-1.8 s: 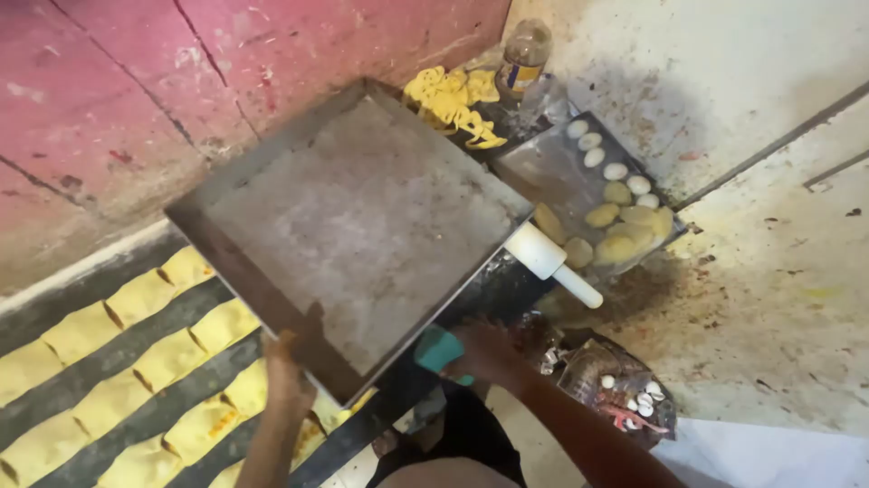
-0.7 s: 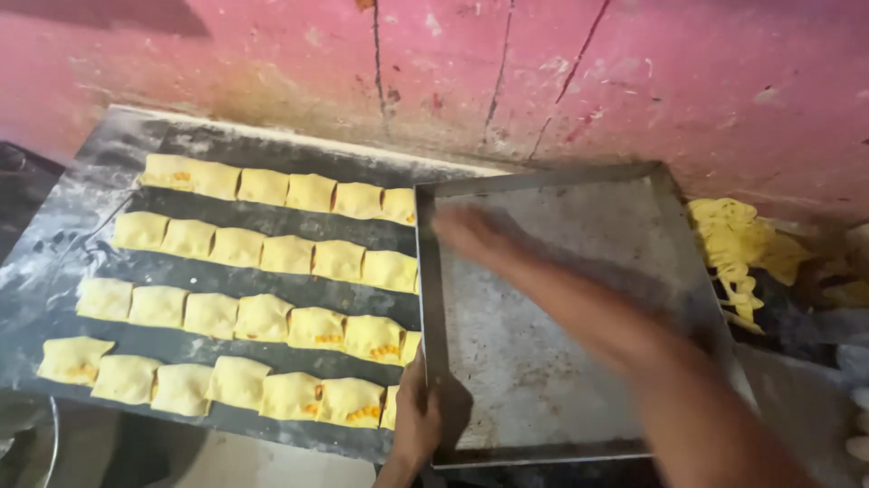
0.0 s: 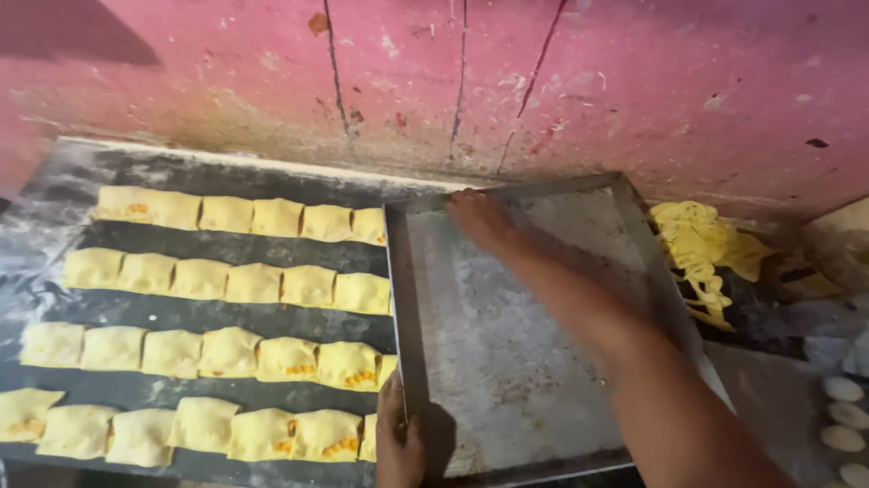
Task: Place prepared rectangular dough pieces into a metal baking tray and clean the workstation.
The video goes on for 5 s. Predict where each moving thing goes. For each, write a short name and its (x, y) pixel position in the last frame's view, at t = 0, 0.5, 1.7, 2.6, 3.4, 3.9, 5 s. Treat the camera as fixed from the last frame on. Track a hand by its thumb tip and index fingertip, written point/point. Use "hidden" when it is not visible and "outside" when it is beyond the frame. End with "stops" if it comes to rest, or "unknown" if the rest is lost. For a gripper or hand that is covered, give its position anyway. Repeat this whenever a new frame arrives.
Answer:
square metal baking tray: (536, 332) (530, 328) (533, 312) (508, 318) outside outside (604, 345)
green plastic scraper: (432, 206) hidden (588, 399) (611, 385) outside hidden outside
left hand: (411, 409)/(401, 371) (414, 412)/(398, 373) (422, 411)/(403, 372) (398, 379)/(382, 375) outside outside (297, 456)/(310, 406)
right hand: (455, 211)/(457, 209) (515, 263)/(511, 257) (599, 379)/(591, 372) (588, 385)/(595, 378) outside unknown

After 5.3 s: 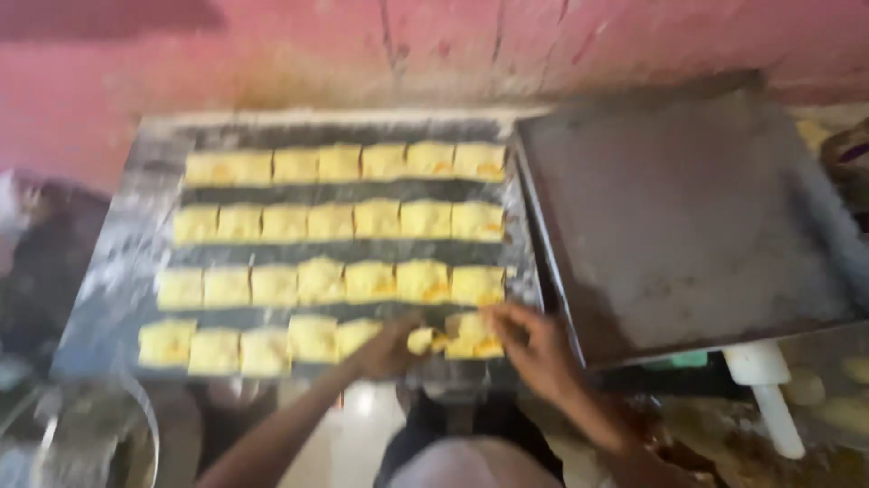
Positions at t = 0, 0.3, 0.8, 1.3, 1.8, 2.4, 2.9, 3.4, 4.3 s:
filled yellow dough piece: (422, 340) (582, 292) (626, 310) (616, 323) stops
filled yellow dough piece: (371, 281) (371, 281) (371, 281) (371, 281) (380, 279) (600, 266) (598, 271) (598, 268) (597, 262)
filled yellow dough piece: (422, 281) (422, 281) (422, 281) (422, 281) (422, 281) (422, 281) (422, 281) (429, 284) (586, 212)
left hand: (436, 352)/(443, 322) (601, 287)/(600, 270) (654, 258)/(648, 236) (424, 304)/(415, 289) (381, 294)/(378, 270) (594, 246)/(596, 247) (595, 237)/(596, 223) (428, 297)/(428, 260) (590, 226)/(580, 184)
right hand: (491, 319)/(487, 303) (619, 269)/(606, 259) (640, 305)/(637, 267) (616, 294)/(631, 244) (457, 302)/(458, 264) (616, 249)/(603, 251) (605, 281)/(618, 251) (547, 243)/(560, 217) (602, 202)/(594, 191)

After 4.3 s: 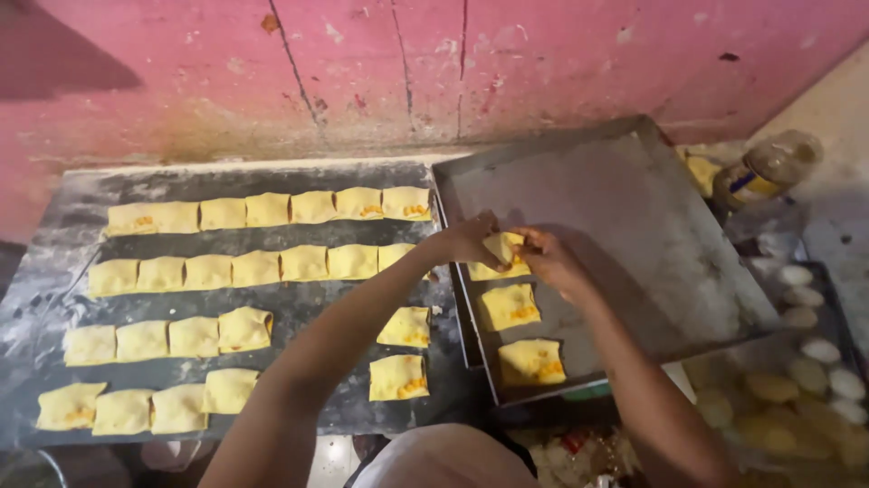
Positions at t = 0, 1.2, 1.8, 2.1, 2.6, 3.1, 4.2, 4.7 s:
filled yellow dough piece: hidden (373, 313) (485, 218) (488, 220) (483, 211) stops
filled yellow dough piece: (406, 327) (406, 327) (406, 327) (406, 327) (414, 330) (461, 263) (563, 234) (563, 234)
filled yellow dough piece: (353, 262) (353, 262) (353, 262) (353, 262) (353, 262) (353, 262) (353, 261) (383, 232)
left hand: (502, 270)/(494, 228) (363, 310)/(373, 305) (501, 184)/(495, 179) (446, 173)/(441, 176) (405, 343)/(409, 311) (460, 267)/(459, 253) (371, 271)/(374, 242) (397, 227)/(396, 220)
right hand: (511, 247)/(506, 235) (377, 305)/(390, 314) (501, 217)/(510, 192) (505, 217)/(512, 198) (441, 260)/(445, 245) (478, 252)/(468, 255) (564, 249)/(579, 234) (432, 225)/(432, 239)

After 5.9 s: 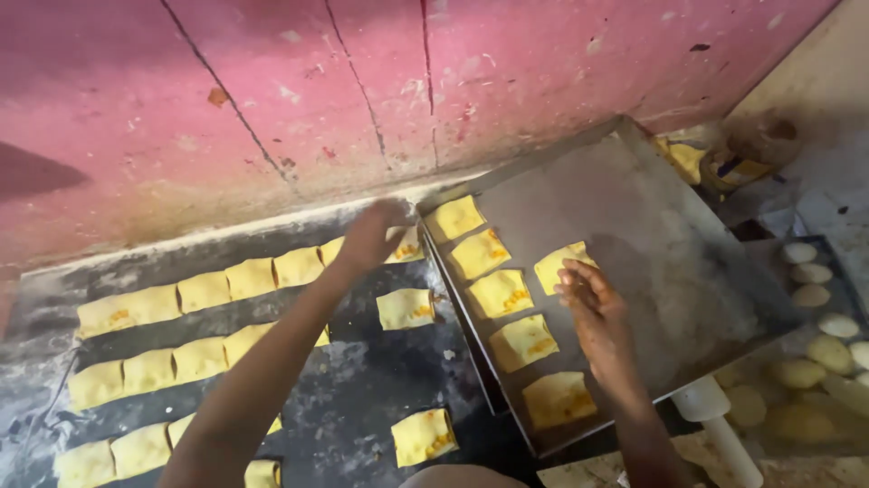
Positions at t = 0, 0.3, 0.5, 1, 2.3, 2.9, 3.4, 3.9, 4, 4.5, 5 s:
filled yellow dough piece: (558, 399) (558, 399) (558, 399) (558, 399) (558, 399) (558, 399) (558, 399) (558, 399) (558, 399) (538, 398) (559, 400)
filled yellow dough piece: (523, 342) (523, 342) (523, 342) (523, 342) (523, 342) (523, 342) (523, 342) (510, 341) (506, 350) (518, 351) (518, 351)
filled yellow dough piece: (405, 308) (401, 314) (392, 317) (576, 342) (616, 362) stops
filled yellow dough piece: (424, 436) (424, 436) (424, 436) (424, 436) (489, 365) (582, 303) (580, 313) stops
left hand: (412, 241)/(412, 224) (403, 324)/(400, 284) (408, 322)/(400, 292) (567, 304)/(565, 308) (495, 356)/(490, 344) (592, 280)/(569, 255) (557, 275)/(561, 222) (487, 306)/(481, 266) (488, 305)/(481, 269) (481, 315)/(473, 273) outside/(242, 458)
right hand: (565, 278)/(562, 264) (563, 316)/(561, 295) (534, 346)/(533, 320) (589, 326)/(589, 315) (513, 360)/(500, 355) (602, 309)/(609, 285) (597, 309)/(611, 272) (521, 349)/(491, 318) (512, 364)/(488, 330) (557, 422)/(522, 387) (548, 428)/(537, 392)

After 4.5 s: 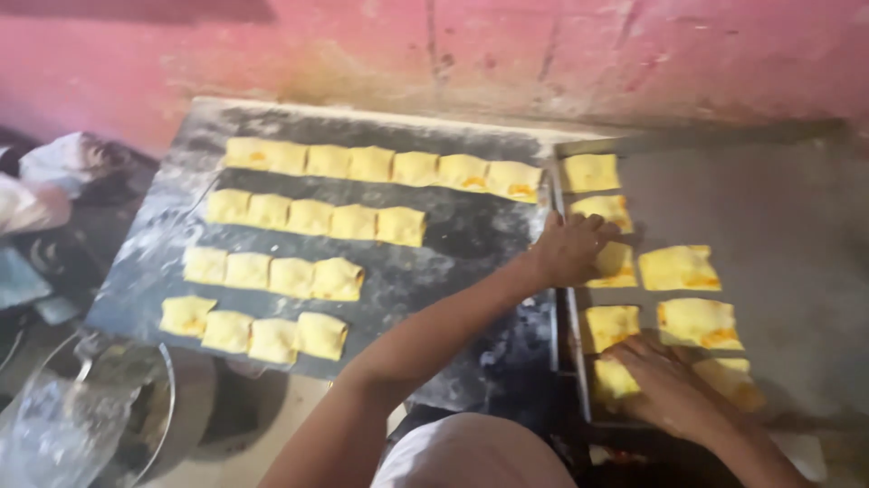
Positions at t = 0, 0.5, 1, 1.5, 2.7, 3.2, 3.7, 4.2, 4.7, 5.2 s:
filled yellow dough piece: (618, 377) (640, 389) (644, 383) (649, 377) stops
filled yellow dough piece: (320, 335) (320, 335) (347, 333) (579, 318) (690, 201) stops
filled yellow dough piece: (273, 340) (273, 340) (273, 340) (273, 340) (294, 337) (390, 297) (629, 219) (744, 103) (662, 164) (682, 146)
filled yellow dough piece: (227, 331) (227, 331) (227, 331) (227, 331) (227, 331) (227, 331) (227, 331) (227, 331) (227, 331) (248, 327)
left hand: (598, 274)/(610, 230) (326, 327)/(333, 296) (349, 347)/(359, 315) (586, 332)/(591, 271) (285, 349)/(297, 312) (396, 308)/(392, 272) (650, 222)/(659, 175) (732, 108)/(748, 82) (609, 154)/(616, 124) (246, 336)/(256, 297)
right hand: (633, 405)/(610, 359) (618, 407)/(619, 371) (564, 341)/(568, 319) (586, 282)/(595, 301) (566, 204)/(574, 174) (404, 276)/(420, 266) (646, 172)/(649, 188) (763, 111)/(751, 101) (689, 152)/(703, 130) (568, 206)/(564, 180)

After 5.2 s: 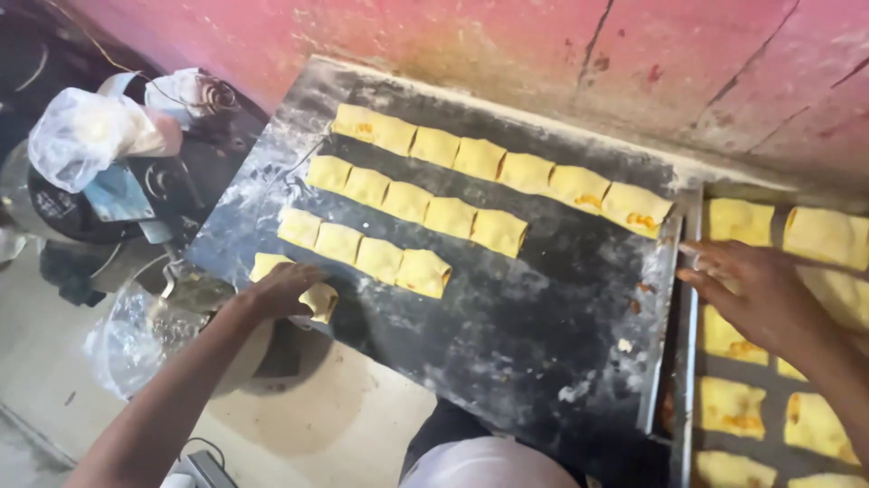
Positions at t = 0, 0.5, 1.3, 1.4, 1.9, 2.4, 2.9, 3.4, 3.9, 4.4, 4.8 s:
filled yellow dough piece: (826, 237) (826, 237) (826, 237) (826, 237) (826, 237) (826, 237) (826, 237) (826, 237) (826, 237) outside outside
filled yellow dough piece: (318, 301) (398, 275) outside outside outside outside outside outside outside outside outside
filled yellow dough piece: (269, 267) (269, 267) (269, 267) (269, 267) (269, 267) (274, 272) (314, 273) (692, 299) outside outside outside
left hand: (312, 306)/(328, 270) (403, 291)/(409, 262) outside outside (801, 286)/(853, 257) (263, 283)/(269, 248) (316, 291)/(317, 262) (670, 304)/(672, 290) outside outside (868, 254)/outside
right hand: (688, 279)/(690, 247) (525, 294)/(521, 281) outside outside (820, 272)/(863, 265) (713, 256)/(729, 232) (561, 275)/(568, 256) (706, 292)/(673, 288) outside outside outside

